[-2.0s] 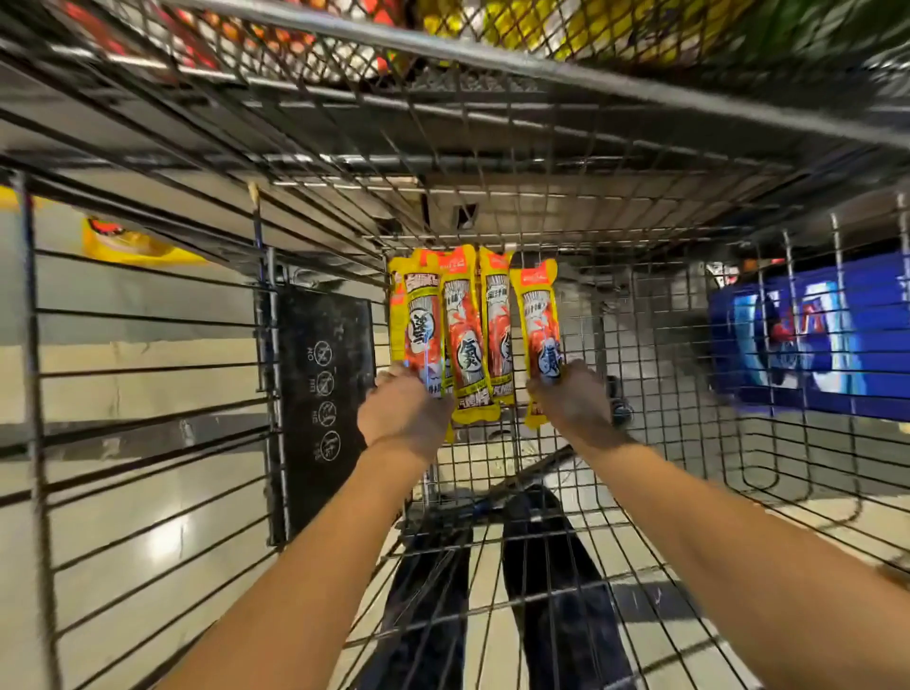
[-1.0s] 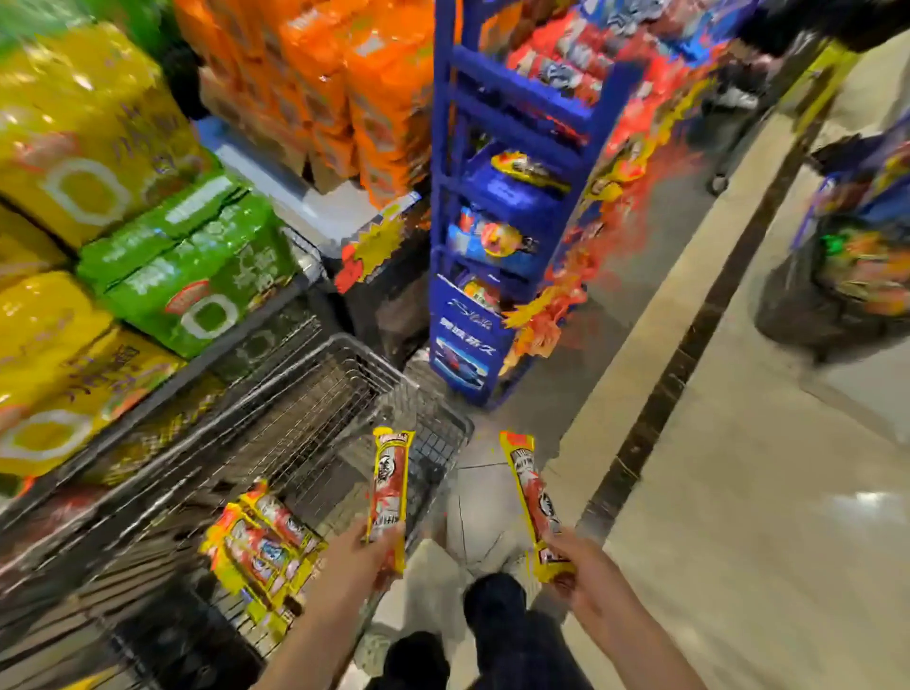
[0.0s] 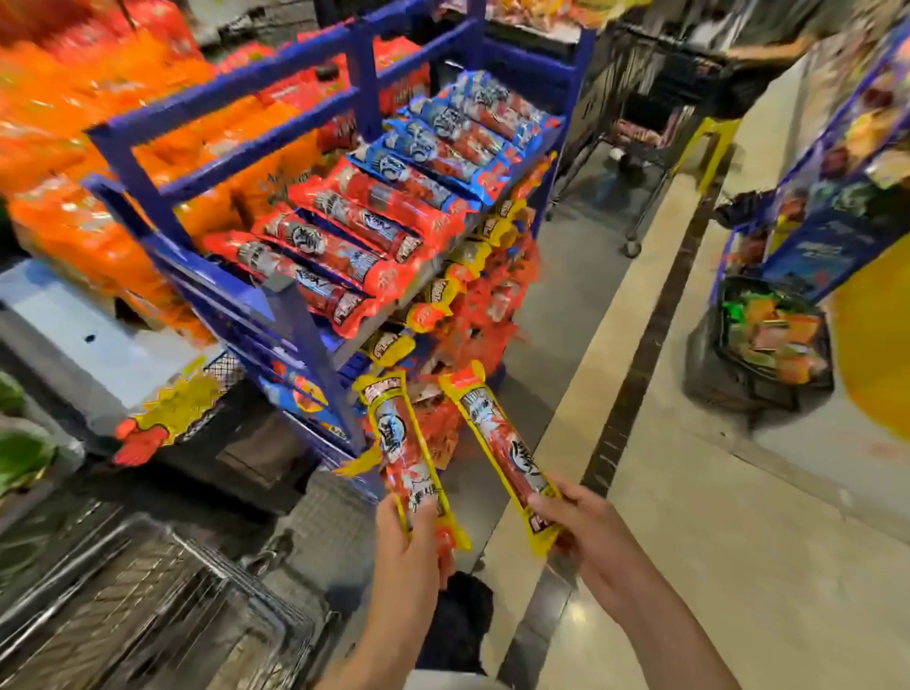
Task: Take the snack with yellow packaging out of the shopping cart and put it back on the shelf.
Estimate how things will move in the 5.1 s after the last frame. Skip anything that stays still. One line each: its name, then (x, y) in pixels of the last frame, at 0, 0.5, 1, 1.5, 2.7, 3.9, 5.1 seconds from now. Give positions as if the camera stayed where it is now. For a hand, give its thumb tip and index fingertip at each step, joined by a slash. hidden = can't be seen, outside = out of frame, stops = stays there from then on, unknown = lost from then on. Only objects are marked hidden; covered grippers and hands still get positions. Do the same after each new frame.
yellow sausage snack pack: (405, 462) (391, 393) (374, 370) (361, 367) (356, 364) hidden hidden
yellow sausage snack pack: (503, 452) (455, 352) (431, 319) (415, 316) (412, 307) hidden hidden
left hand: (429, 498)/(431, 499) (420, 396)/(424, 416) (384, 372)/(376, 370) (364, 355)/(361, 378) (354, 353)/(365, 370) outside outside
right hand: (523, 500)/(522, 480) (482, 369)/(468, 363) (434, 323)/(435, 338) (401, 310)/(404, 335) (416, 311)/(412, 336) outside outside

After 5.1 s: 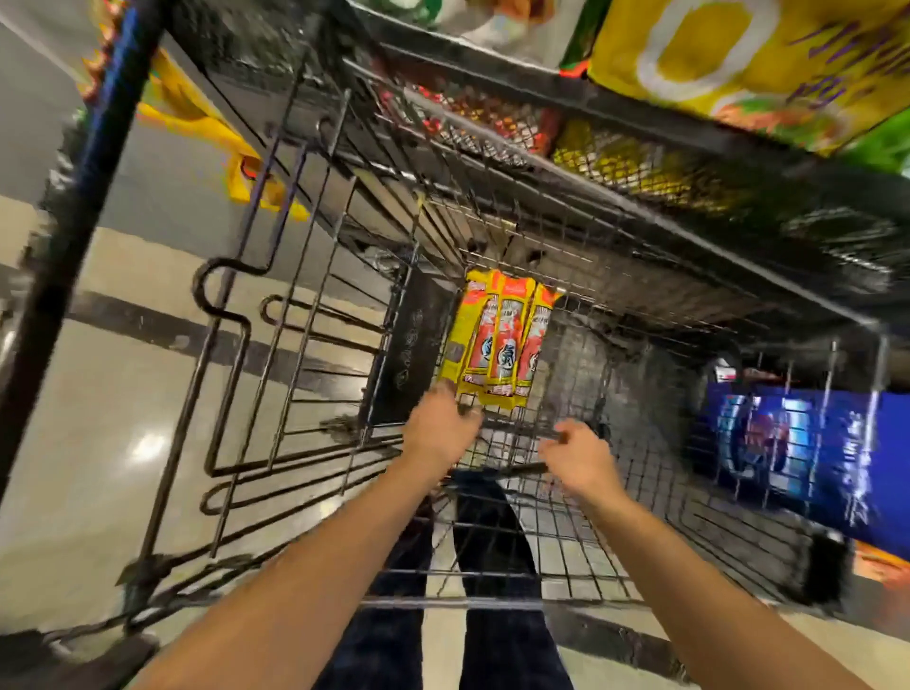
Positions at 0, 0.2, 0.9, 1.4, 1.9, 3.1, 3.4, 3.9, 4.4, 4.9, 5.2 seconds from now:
yellow sausage snack pack: (464, 327) (464, 327) (462, 366) (512, 433) outside outside outside outside outside outside outside
yellow sausage snack pack: (509, 336) (509, 336) (521, 390) (674, 592) outside outside outside outside outside outside outside
left hand: (478, 403)/(452, 392) (477, 403)/(448, 369) (479, 403)/(455, 382) (510, 480)/(512, 477) outside outside outside outside outside outside outside
right hand: (543, 436)/(544, 426) (505, 390)/(518, 391) (512, 401)/(524, 412) (653, 632)/(641, 631) outside outside outside outside outside outside outside

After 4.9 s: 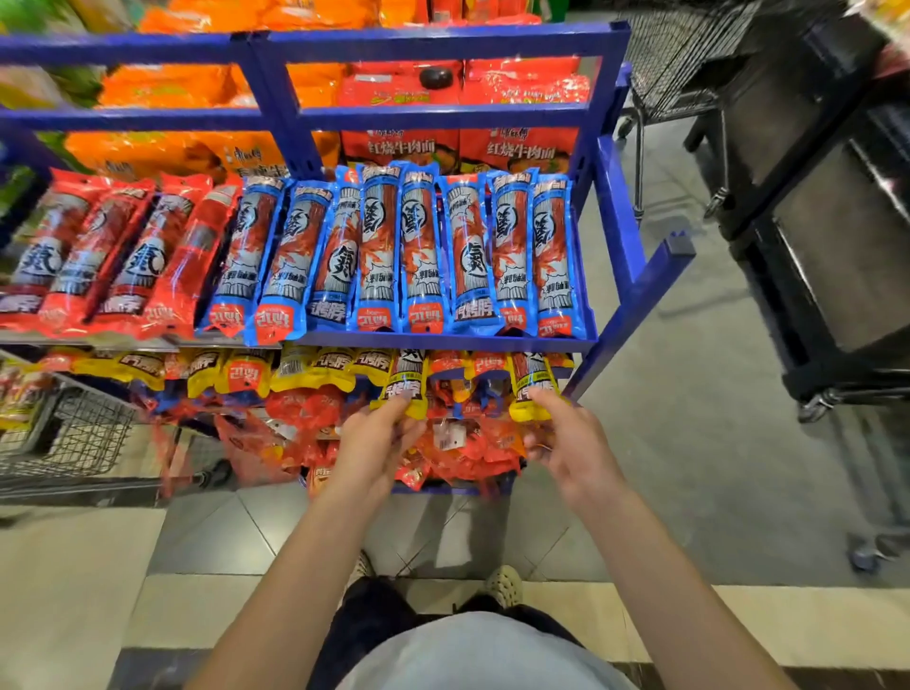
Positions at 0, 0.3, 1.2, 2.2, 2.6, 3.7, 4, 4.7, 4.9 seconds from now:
yellow sausage snack pack: (405, 381) (407, 367) (426, 361) hidden hidden hidden hidden hidden hidden
yellow sausage snack pack: (10, 393) (10, 393) (10, 393) (10, 393) (10, 393) (10, 393) (10, 393) (5, 396) outside
yellow sausage snack pack: (43, 387) (43, 387) (43, 387) (43, 387) (43, 387) (43, 387) (43, 387) (38, 394) (15, 390)
left hand: (411, 396)/(405, 402) (411, 369)/(415, 377) (264, 530)/(275, 538) outside outside outside outside outside outside
right hand: (526, 391)/(520, 399) (520, 362)/(518, 378) (384, 467)/(390, 485) (15, 643)/(37, 639) outside outside outside (5, 412)/(28, 417) outside/(4, 414)

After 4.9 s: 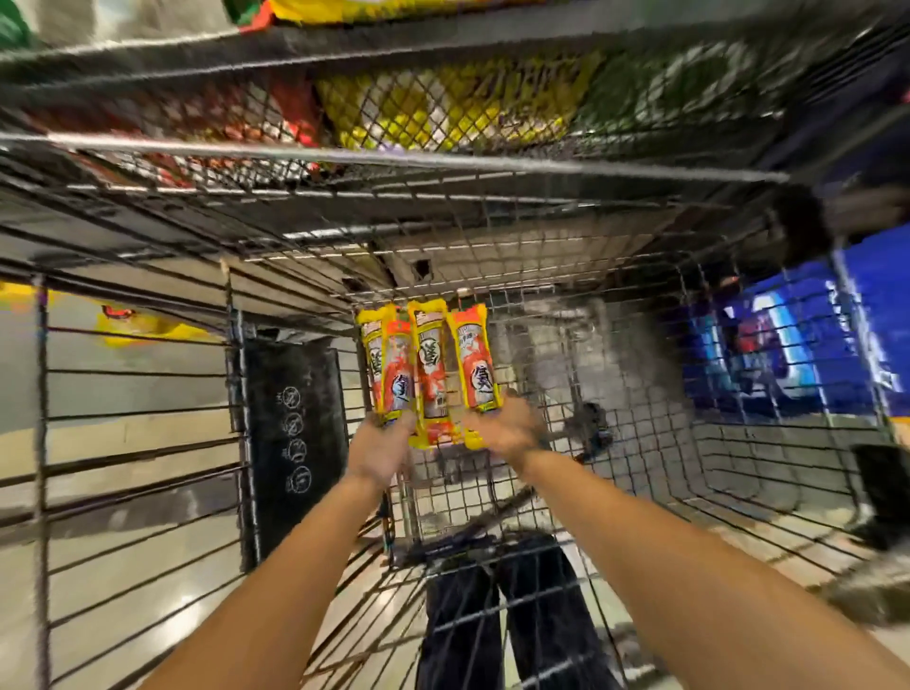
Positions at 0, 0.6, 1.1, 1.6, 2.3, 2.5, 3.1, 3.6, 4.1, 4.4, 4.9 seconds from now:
yellow sausage snack pack: (400, 373) (572, 440) outside outside hidden hidden hidden hidden hidden hidden hidden
yellow sausage snack pack: (476, 364) outside outside hidden hidden hidden hidden hidden hidden hidden hidden
left hand: (414, 413)/(407, 419) (603, 518)/(561, 564) outside unknown
right hand: (456, 401)/(483, 411) outside outside unknown

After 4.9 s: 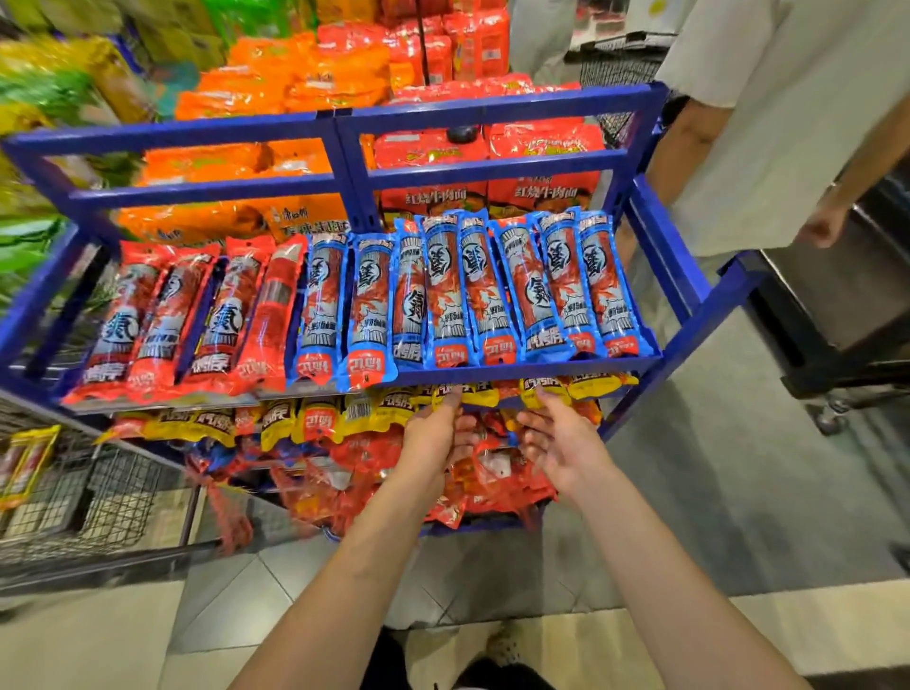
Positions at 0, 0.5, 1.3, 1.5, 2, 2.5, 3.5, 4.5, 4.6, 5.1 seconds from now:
yellow sausage snack pack: (11, 464) (11, 464) (11, 464) (11, 464) (11, 464) (11, 464) (7, 466) outside outside outside
yellow sausage snack pack: (31, 465) (31, 465) (31, 465) (31, 465) (31, 465) (31, 465) (32, 465) outside outside outside
left hand: (461, 386)/(457, 404) (347, 508)/(355, 510) outside outside outside outside outside outside outside outside
right hand: (532, 392)/(524, 401) (447, 484)/(449, 495) outside outside outside outside (7, 494)/(21, 495) outside outside outside

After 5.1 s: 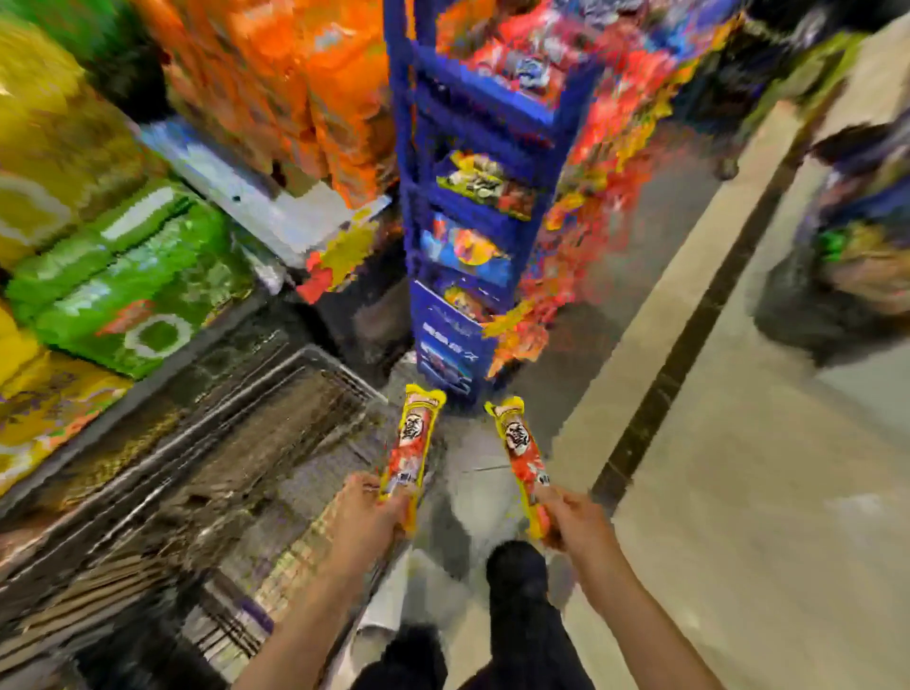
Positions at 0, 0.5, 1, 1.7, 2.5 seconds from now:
yellow sausage snack pack: (411, 452) (687, 383) (714, 238) (694, 157) (666, 132)
yellow sausage snack pack: (523, 462) (799, 451) (813, 258) (765, 112) (716, 87)
left hand: (409, 492)/(381, 492) (689, 411)/(668, 396) (739, 257)/(716, 259) (737, 157)/(719, 167) (706, 113)/(686, 128)
right hand: (535, 490)/(531, 510) (802, 466)/(790, 478) (836, 277)/(822, 284) (805, 107)/(800, 110) (748, 73)/(748, 73)

